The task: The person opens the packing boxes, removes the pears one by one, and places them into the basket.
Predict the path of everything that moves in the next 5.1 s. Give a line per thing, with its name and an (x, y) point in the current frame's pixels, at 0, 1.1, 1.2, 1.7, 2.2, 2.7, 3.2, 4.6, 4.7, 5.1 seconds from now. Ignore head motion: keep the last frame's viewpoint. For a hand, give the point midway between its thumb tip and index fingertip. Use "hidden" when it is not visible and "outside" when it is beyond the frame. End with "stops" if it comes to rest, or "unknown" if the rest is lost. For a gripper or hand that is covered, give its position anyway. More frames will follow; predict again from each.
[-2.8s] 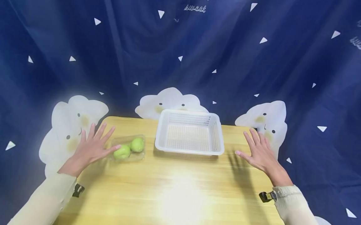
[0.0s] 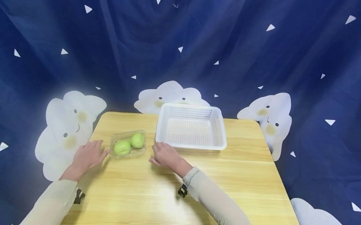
clear plastic clamshell box: (129, 145) (128, 145) (129, 147) (133, 151) (141, 157) (153, 163) (164, 165) (183, 167) stops
green pear: (138, 141) (138, 142) (138, 143) (142, 149) (150, 155) (161, 161) (174, 164) (193, 164) stops
green pear: (122, 148) (123, 149) (122, 150) (126, 155) (134, 161) (145, 166) (158, 168) (177, 169) stops
left hand: (103, 147) (108, 149) (109, 150) (112, 156) (120, 162) (131, 166) (143, 168) (164, 170) stops
right hand: (151, 155) (147, 152) (146, 153) (150, 157) (159, 164) (171, 171) (183, 175) (205, 172) (198, 170) (170, 173)

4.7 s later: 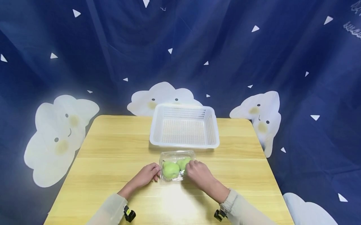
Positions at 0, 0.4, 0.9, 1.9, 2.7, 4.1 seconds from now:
left hand: (159, 171) (161, 171) (160, 172) (161, 172) (162, 178) (166, 182)
right hand: (192, 169) (164, 173) (160, 174) (162, 173) (164, 173) (167, 160)

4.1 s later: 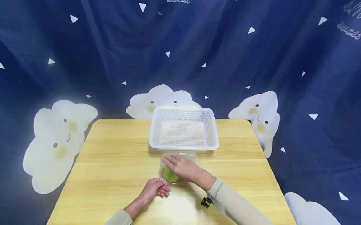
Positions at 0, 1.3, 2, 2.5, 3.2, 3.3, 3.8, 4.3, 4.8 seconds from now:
green pear: (186, 168) (186, 168) (186, 168) (186, 168) (187, 176) (188, 176) (187, 176) (187, 173) (190, 170)
left hand: (166, 185) (166, 187) (162, 180) (162, 177) stops
right hand: (167, 163) (186, 147) (186, 157) (182, 170) (181, 176) (181, 177) (182, 179) (183, 176) (187, 170)

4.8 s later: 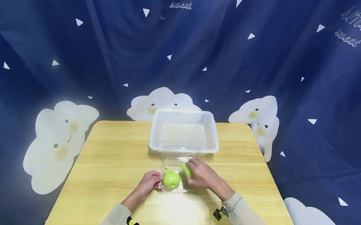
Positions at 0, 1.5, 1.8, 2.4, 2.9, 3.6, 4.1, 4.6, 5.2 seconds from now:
green pear: (190, 170) (212, 153) (211, 146) (205, 139) (203, 138) (202, 140) (201, 142) stops
right hand: (186, 172) (209, 154) (209, 147) (202, 139) (199, 137) (200, 141) stops

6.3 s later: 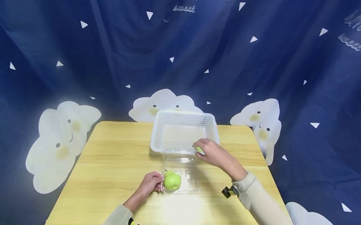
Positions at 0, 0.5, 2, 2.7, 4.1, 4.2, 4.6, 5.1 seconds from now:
green pear: (173, 181) (173, 181) (172, 180) (172, 180) (181, 174) (183, 173) (188, 167) (192, 166)
right hand: (194, 151) (187, 158) (169, 183) (167, 183) (176, 176) (177, 174) (182, 170) (187, 170)

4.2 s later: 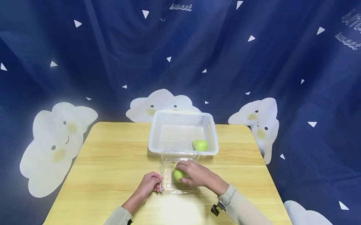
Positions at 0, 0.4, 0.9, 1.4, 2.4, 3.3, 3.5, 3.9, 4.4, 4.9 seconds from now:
green pear: (182, 174) (186, 168) (191, 167) (196, 162) (202, 140) (193, 140) (193, 142) (190, 143) (188, 144) (187, 145)
right hand: (176, 175) (181, 171) (185, 170) (191, 164) (198, 137) (189, 138) (187, 140) (186, 143) (183, 145) (183, 147)

